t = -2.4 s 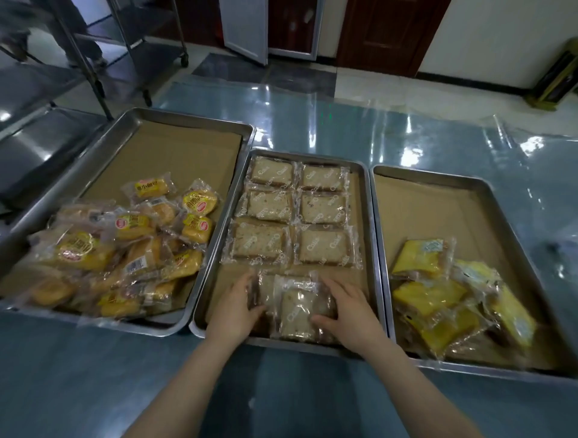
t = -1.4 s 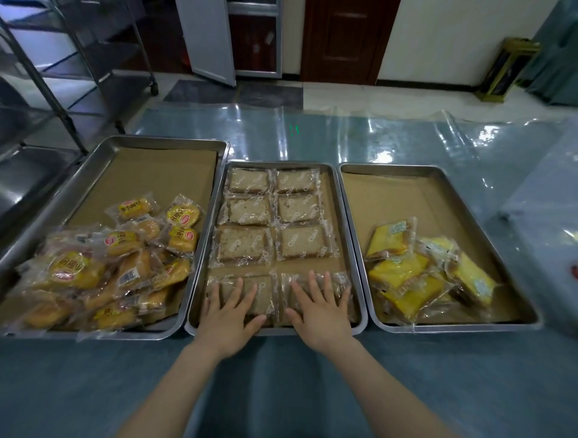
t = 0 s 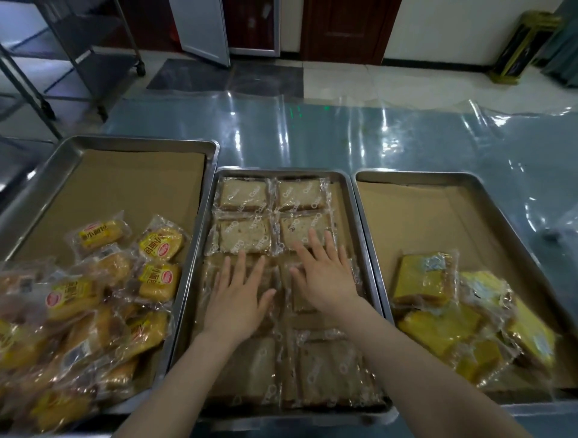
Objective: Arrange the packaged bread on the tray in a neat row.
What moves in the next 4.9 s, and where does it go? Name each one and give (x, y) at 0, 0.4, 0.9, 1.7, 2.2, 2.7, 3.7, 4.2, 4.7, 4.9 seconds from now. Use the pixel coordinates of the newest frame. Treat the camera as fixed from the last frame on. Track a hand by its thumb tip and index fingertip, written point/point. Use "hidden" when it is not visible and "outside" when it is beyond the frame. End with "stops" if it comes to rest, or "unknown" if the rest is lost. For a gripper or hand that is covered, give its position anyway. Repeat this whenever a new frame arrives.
wrapped yellow toast slice: (485, 292) (485, 292) (485, 292) (472, 284) (436, 215) (402, 196) (390, 196) stops
wrapped yellow toast slice: hidden hidden hidden (528, 287) (528, 287) (528, 287) (519, 247) (476, 227) (457, 199) (461, 199)
wrapped yellow toast slice: (424, 276) (424, 276) (424, 276) (424, 276) (424, 276) (424, 276) (424, 276) (424, 276) (424, 276) (439, 312)
left hand: (273, 286)/(261, 252) (268, 274)/(257, 242) (307, 326)/(304, 277) (417, 324)/(413, 287) (412, 286)/(383, 255) (407, 290)/(386, 267) (405, 291)/(391, 276) (403, 292)/(390, 278) (405, 292)/(394, 285) (426, 294)/(404, 301)
right hand: (291, 264)/(294, 235) (298, 265)/(305, 236) (393, 322)/(390, 306) (454, 279)/(431, 261) (443, 196)/(432, 191) (388, 226)/(388, 201) (493, 242)/(504, 227) (449, 258)/(435, 233) (429, 214)/(430, 194) (451, 227)/(445, 221)

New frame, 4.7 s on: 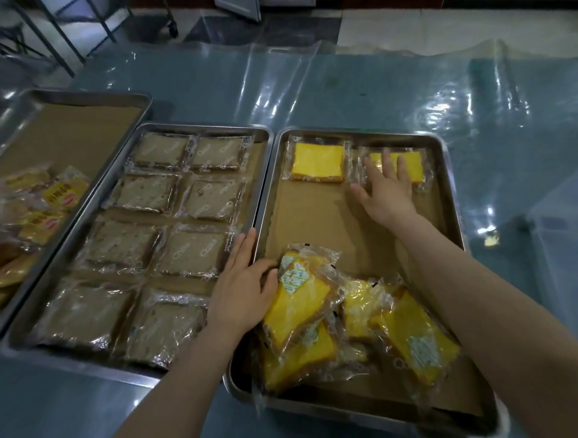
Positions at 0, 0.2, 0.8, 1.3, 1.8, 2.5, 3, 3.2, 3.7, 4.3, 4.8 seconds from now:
wrapped yellow toast slice: (296, 294) (298, 294) (296, 272) (294, 247) (283, 195) (318, 212) (323, 201) stops
wrapped yellow toast slice: (363, 307) (363, 307) (371, 289) (400, 220) (387, 230) (398, 218) (400, 209) stops
wrapped yellow toast slice: (302, 290) (302, 290) (302, 290) (302, 290) (302, 290) (302, 290) (302, 290) (303, 262) (291, 291) (290, 287) (311, 256)
wrapped yellow toast slice: (415, 339) (415, 339) (415, 339) (415, 339) (415, 339) (415, 339) (415, 339) (415, 339) (403, 335) (408, 317) (407, 291)
left hand: (275, 267)/(277, 259) (286, 272)/(279, 278) (263, 246)/(265, 258) (280, 225)/(265, 211) (267, 190)/(265, 174) (328, 228)/(327, 215) (336, 233)/(325, 196) (308, 267)/(300, 233) (316, 330)/(298, 271) (279, 326)/(288, 285) (273, 252)/(276, 239)
right hand: (354, 184)/(366, 160) (364, 200)/(362, 193) (371, 269)/(381, 267) (423, 193)/(417, 184) (378, 232)/(390, 199) (387, 235)/(383, 205) (381, 224)/(386, 194) (409, 254)/(412, 242) (375, 356)/(415, 296) (394, 343)/(405, 304) (430, 258)/(413, 253)

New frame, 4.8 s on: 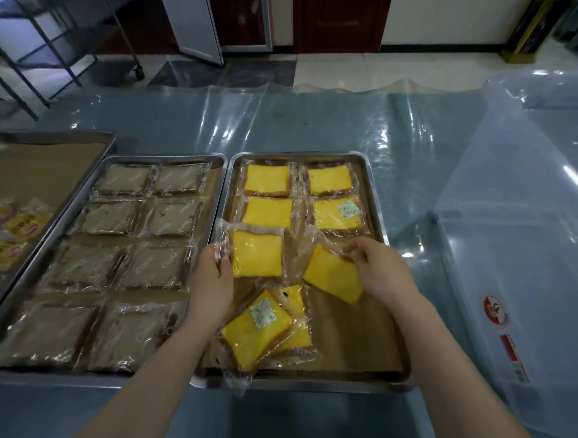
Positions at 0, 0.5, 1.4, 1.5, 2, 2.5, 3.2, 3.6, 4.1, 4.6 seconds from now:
wrapped yellow toast slice: (294, 318) (294, 318) (294, 318) (294, 318) (294, 318) (294, 318) (294, 318) (294, 317) (336, 317) (335, 319)
left hand: (224, 254)/(228, 243) (285, 269)/(282, 238) (287, 279)/(286, 249) (287, 278)/(286, 249) (285, 278)/(285, 249) (284, 278)/(285, 250) (259, 317)/(256, 280) (276, 372)/(253, 300) (255, 338)/(262, 336) (253, 285)/(263, 264)
right hand: (353, 247)/(341, 245) (334, 268)/(321, 241) (343, 182)/(341, 176) (336, 182)/(337, 172) (314, 230)/(316, 205) (316, 237)/(325, 206) (301, 307)/(306, 276) (298, 334)/(311, 303) (349, 327)/(360, 292) (341, 323)/(337, 280)

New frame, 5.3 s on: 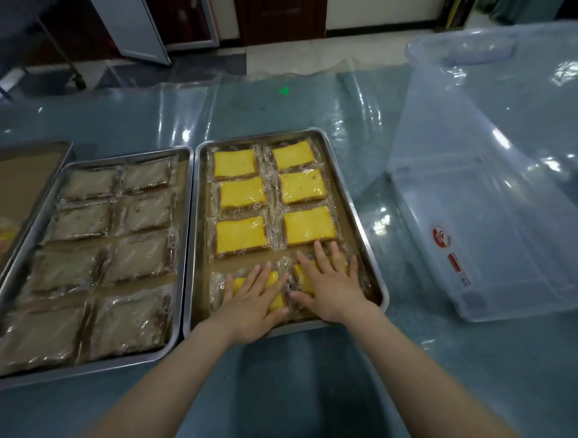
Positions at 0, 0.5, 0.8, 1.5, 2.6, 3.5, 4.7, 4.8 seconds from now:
wrapped yellow toast slice: (318, 275) (335, 271) (335, 271) (335, 271) (335, 271) hidden hidden hidden
left hand: (288, 307)/(286, 270) (145, 294)/(158, 258) outside outside outside outside outside outside
right hand: (291, 289)/(299, 247) (187, 274)/(188, 250) outside outside outside outside/(12, 169) outside outside

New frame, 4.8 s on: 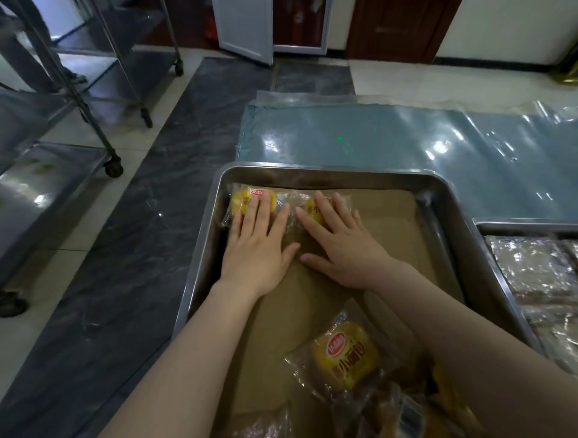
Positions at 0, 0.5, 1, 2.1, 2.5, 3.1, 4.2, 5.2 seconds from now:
small bun in yellow-label wrapper: (321, 209) (324, 212) (324, 212) (324, 212) (334, 206) stops
small bun in yellow-label wrapper: (345, 354) (345, 354) (360, 297) (387, 204) (394, 201) stops
small bun in yellow-label wrapper: outside outside outside outside outside outside (270, 319) (278, 303)
small bun in yellow-label wrapper: (452, 396) (452, 396) (452, 396) (452, 396) (452, 396) (467, 381) (409, 318) (370, 297)
left hand: (295, 239)/(284, 197) (301, 236)/(286, 188) (304, 239)/(291, 191) (307, 248)/(297, 201) (307, 243)/(298, 198) (264, 365)/(282, 310) (292, 329)/(274, 287) (265, 293)/(236, 248)
right hand: (300, 254)/(298, 205) (329, 263)/(320, 218) (340, 322)/(326, 262) (345, 262)/(338, 213) (349, 256)/(344, 210) (471, 401)/(450, 358) (381, 335)/(391, 299) (351, 335)/(348, 285)

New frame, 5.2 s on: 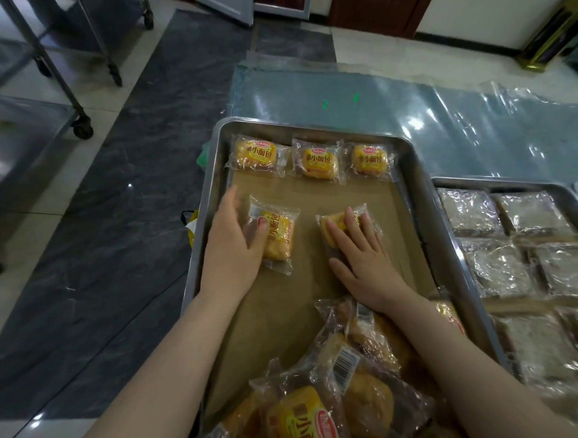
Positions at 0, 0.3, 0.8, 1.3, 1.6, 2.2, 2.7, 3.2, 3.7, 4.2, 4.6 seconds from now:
small bun in yellow-label wrapper: (274, 233) (270, 226) (252, 194) (253, 196) stops
small bun in yellow-label wrapper: (346, 228) (353, 227) (325, 202) (317, 196) stops
small bun in yellow-label wrapper: (375, 336) (375, 336) (375, 336) (375, 336) (373, 328) (373, 271) (376, 228) (387, 220) (390, 206) (381, 200) (388, 198)
left hand: (265, 222)/(240, 186) (292, 259)/(297, 235) (269, 235)/(261, 192) (276, 236)/(264, 191) (297, 253)/(302, 208) (309, 265)/(308, 226) (302, 268)/(299, 231) (299, 267)/(296, 234) (301, 267)/(298, 234) (300, 267)/(298, 237) (295, 273)/(300, 245)
right hand: (330, 257)/(329, 218) (332, 252)/(340, 212) (310, 227)/(319, 191) (322, 219)/(326, 195) (361, 317)/(351, 286) (356, 308)/(372, 237) (413, 204)/(396, 198) (376, 234)/(386, 214) (376, 214)/(397, 196) (371, 223)/(363, 188) (406, 227)/(395, 217)

